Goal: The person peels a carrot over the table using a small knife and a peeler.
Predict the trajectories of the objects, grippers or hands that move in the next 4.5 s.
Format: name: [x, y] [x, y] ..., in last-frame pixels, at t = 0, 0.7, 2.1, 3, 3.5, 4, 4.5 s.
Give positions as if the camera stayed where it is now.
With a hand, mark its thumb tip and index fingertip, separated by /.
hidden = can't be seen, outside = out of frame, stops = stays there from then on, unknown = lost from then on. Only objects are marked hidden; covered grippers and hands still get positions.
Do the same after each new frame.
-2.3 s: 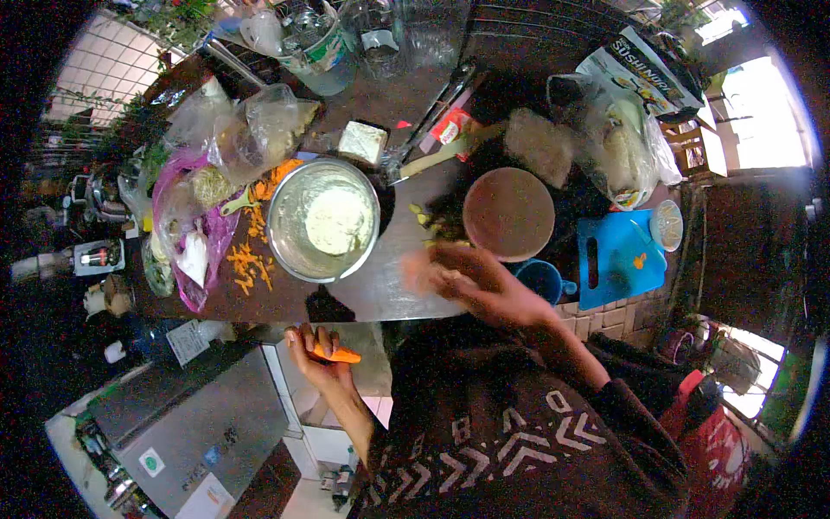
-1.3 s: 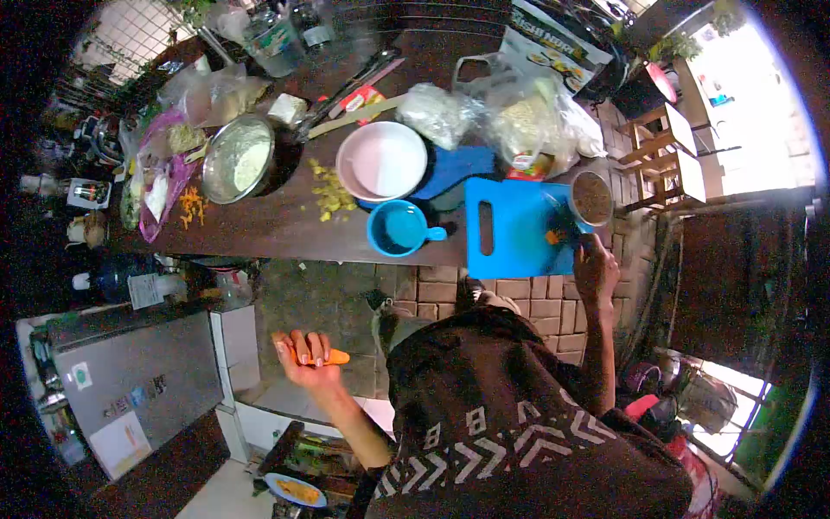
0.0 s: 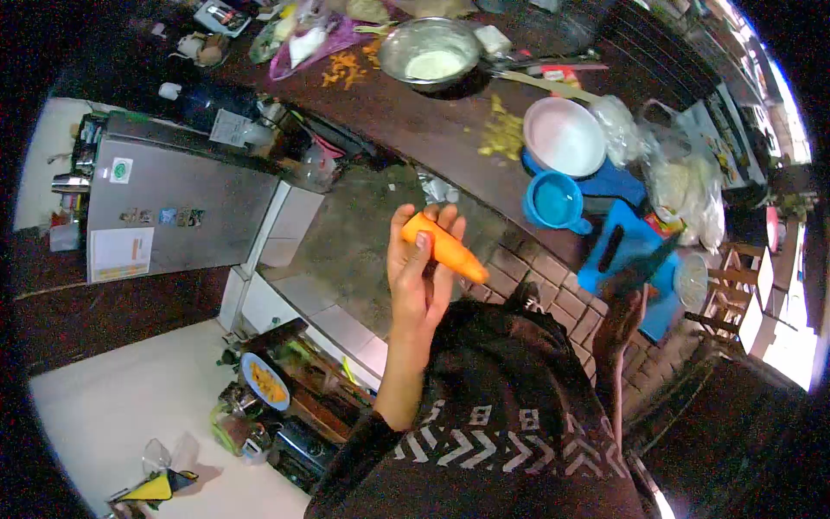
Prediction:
orange carrot: [445, 249] [287, 148] [285, 30] [284, 8] [290, 8] [288, 1] outside
small blue knife: [645, 266] [359, 116] [282, 42] [295, 22] [297, 25] [298, 18] [319, 6]
left hand: [426, 234]/[413, 208] [254, 149]/[250, 140] [279, 37]/[296, 28] [285, 14]/outside [288, 15]/[303, 2] [283, 9]/[301, 1] [303, 0]/outside
right hand: [634, 294]/[632, 275] [327, 154]/[330, 130] [287, 44]/[301, 36] [298, 22]/[311, 16] [303, 25]/[316, 19] [302, 19]/[313, 11] [317, 1]/[336, 8]

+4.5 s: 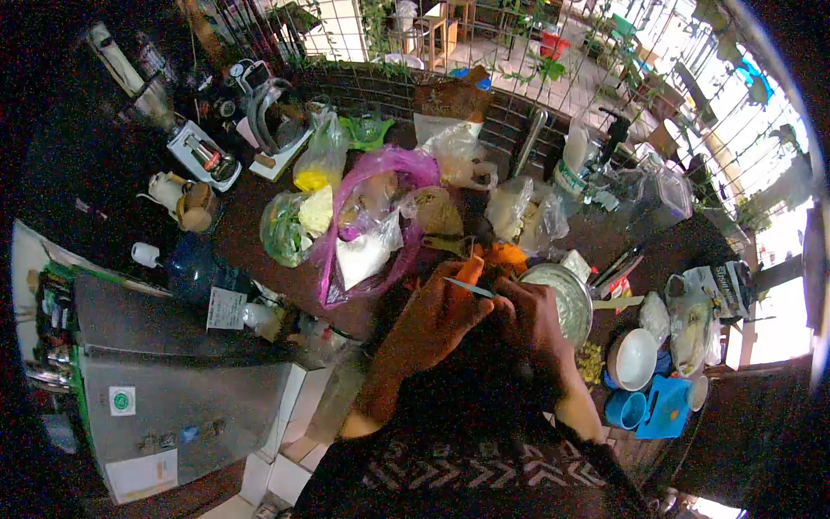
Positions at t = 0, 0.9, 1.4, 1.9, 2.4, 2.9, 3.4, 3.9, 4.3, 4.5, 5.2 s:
orange carrot: [464, 279] [477, 278] [456, 276] [460, 271] [463, 265] [436, 264] [441, 280] [434, 290] [429, 287] [420, 290] [429, 277]
small blue knife: [481, 291] [487, 285] [490, 283] [469, 292] [464, 280] [479, 268] [495, 256] [472, 279] [471, 277] [470, 263] [446, 298]
left hand: [491, 307]/[473, 271] [501, 288]/[474, 262] [501, 294]/[466, 252] [489, 295]/[463, 264] [483, 283]/[469, 264] [460, 287]/[443, 249] [446, 313]/[428, 258] [440, 326]/[427, 267] [435, 317]/[421, 267] [429, 298]/[414, 259] [447, 298]/[432, 262]
right hand: [491, 294]/[504, 299] [508, 286]/[506, 289] [504, 286]/[504, 281] [487, 298]/[503, 294] [486, 290]/[499, 280] [488, 286]/[492, 255] [456, 278]/[460, 273] [448, 291]/[450, 288] [446, 290]/[446, 289] [473, 290]/[487, 252] [462, 315]/[473, 289]

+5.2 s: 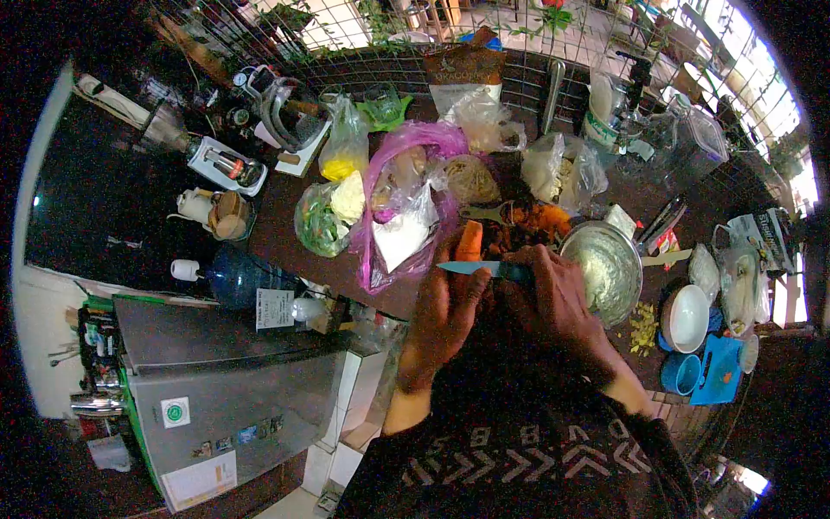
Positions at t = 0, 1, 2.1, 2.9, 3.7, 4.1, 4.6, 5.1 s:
orange carrot: [467, 248] [466, 241] [457, 269] [469, 293] [467, 284] [472, 296] [468, 282] [434, 288]
small blue knife: [488, 269] [479, 260] [494, 259] [493, 295] [504, 285] [495, 285] [501, 275] [506, 278]
left hand: [487, 268]/[468, 231] [482, 258]/[460, 230] [467, 277]/[455, 253] [477, 304]/[461, 281] [475, 295]/[460, 271] [480, 305]/[468, 277] [477, 294]/[462, 275] [443, 294]/[434, 277]
right hand: [506, 284]/[514, 255] [511, 274]/[517, 255] [517, 274]/[511, 256] [512, 311]/[507, 297] [513, 310]/[513, 288] [494, 305]/[493, 283] [496, 289]/[494, 285] [510, 294]/[510, 283]

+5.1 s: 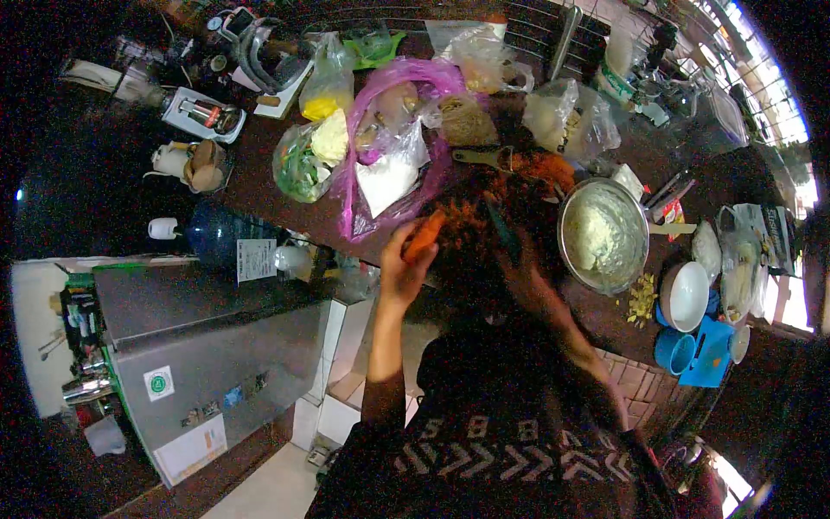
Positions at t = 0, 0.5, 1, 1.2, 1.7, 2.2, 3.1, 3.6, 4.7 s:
orange carrot: [423, 237] [379, 263] [385, 261] [386, 261] [424, 254] [411, 253] [428, 248] [459, 235] [455, 236]
small blue knife: [502, 230] hidden hidden hidden [509, 228] hidden hidden [502, 235] [487, 241]
small pile of carrot shavings: [460, 215] [480, 203] [511, 194] stops
left hand: [433, 244]/[423, 224] [387, 268]/[376, 253] [391, 264]/[381, 247] [393, 264]/[382, 244] [433, 263]/[420, 240] [421, 261]/[407, 242] [434, 256]/[424, 235] [466, 247]/[468, 228] [459, 250]/[466, 223]
right hand: [506, 248]/[506, 235] [498, 261]/[497, 234] [515, 287]/[509, 261] [509, 285]/[504, 258] [514, 262]/[518, 230] [507, 270]/[504, 242] [514, 277]/[516, 256] [515, 269]/[516, 238] [514, 283]/[499, 250]

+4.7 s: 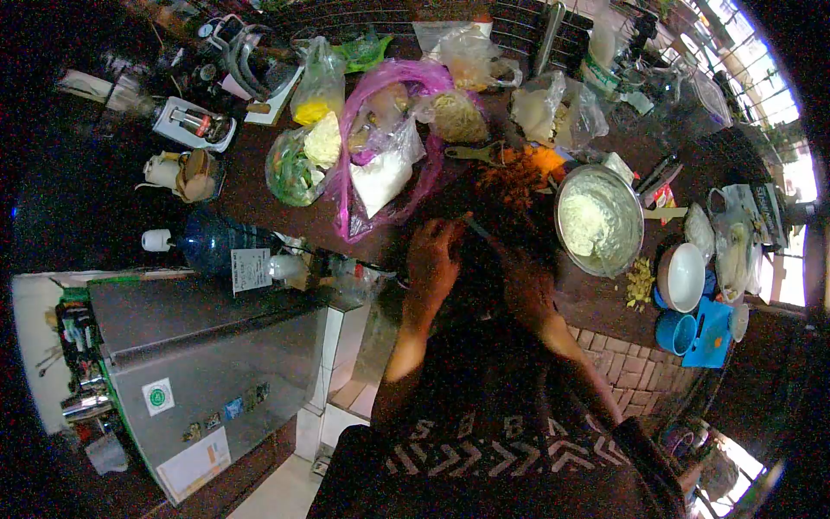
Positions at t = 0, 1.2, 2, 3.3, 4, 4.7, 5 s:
orange carrot: [453, 230] [448, 232] [376, 357] [367, 430] [346, 474] [329, 475] [331, 488]
small blue knife: [484, 234] [472, 205] [370, 314] [342, 396] [337, 465] [324, 458] [325, 469]
left hand: [457, 244]/[463, 217] [452, 237]/[448, 217] [392, 360]/[363, 338] [353, 427]/[341, 403] [341, 471]/[324, 458] [326, 469]/[307, 462] [324, 485]/[311, 472]
right hand: [513, 275]/[496, 242] [493, 243]/[480, 219] [370, 343]/[359, 329] [357, 399]/[338, 387] [348, 449]/[324, 457] [335, 445]/[309, 452] [337, 454]/[312, 464]

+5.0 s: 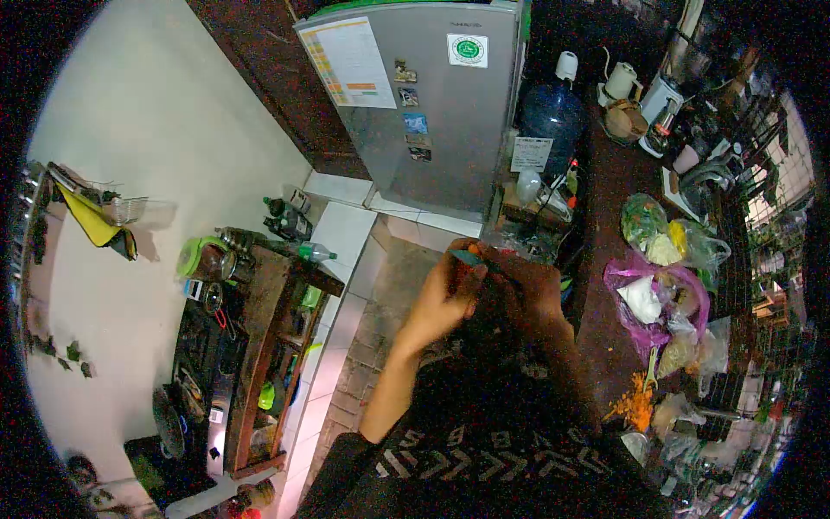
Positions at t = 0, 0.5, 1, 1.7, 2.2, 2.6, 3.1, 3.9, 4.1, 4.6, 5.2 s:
orange carrot: [464, 269] [482, 287] [506, 277] [515, 279] [523, 285] [547, 329] [530, 328] [506, 296] [505, 290] [500, 290] [516, 282]
small blue knife: [472, 259] [496, 257] [522, 269] [543, 291] [587, 295] [581, 355] [584, 329] [516, 290] [512, 284] [501, 284] [524, 265]
left hand: [485, 267]/[478, 246] [504, 277]/[499, 269] [542, 281]/[526, 267] [550, 281]/[532, 265] [553, 287]/[542, 276] [574, 343]/[571, 319] [563, 332]/[552, 321] [501, 288]/[509, 259] [503, 281]/[507, 252] [510, 292]/[506, 247] [537, 267]/[536, 248]
right hand: [496, 277]/[483, 246] [519, 284]/[508, 257] [544, 308]/[544, 272] [550, 308]/[560, 280] [582, 317]/[593, 298] [568, 354]/[574, 335] [562, 330]/[563, 321] [527, 301]/[532, 268] [525, 299]/[529, 266] [521, 303]/[520, 264] [542, 286]/[542, 253]

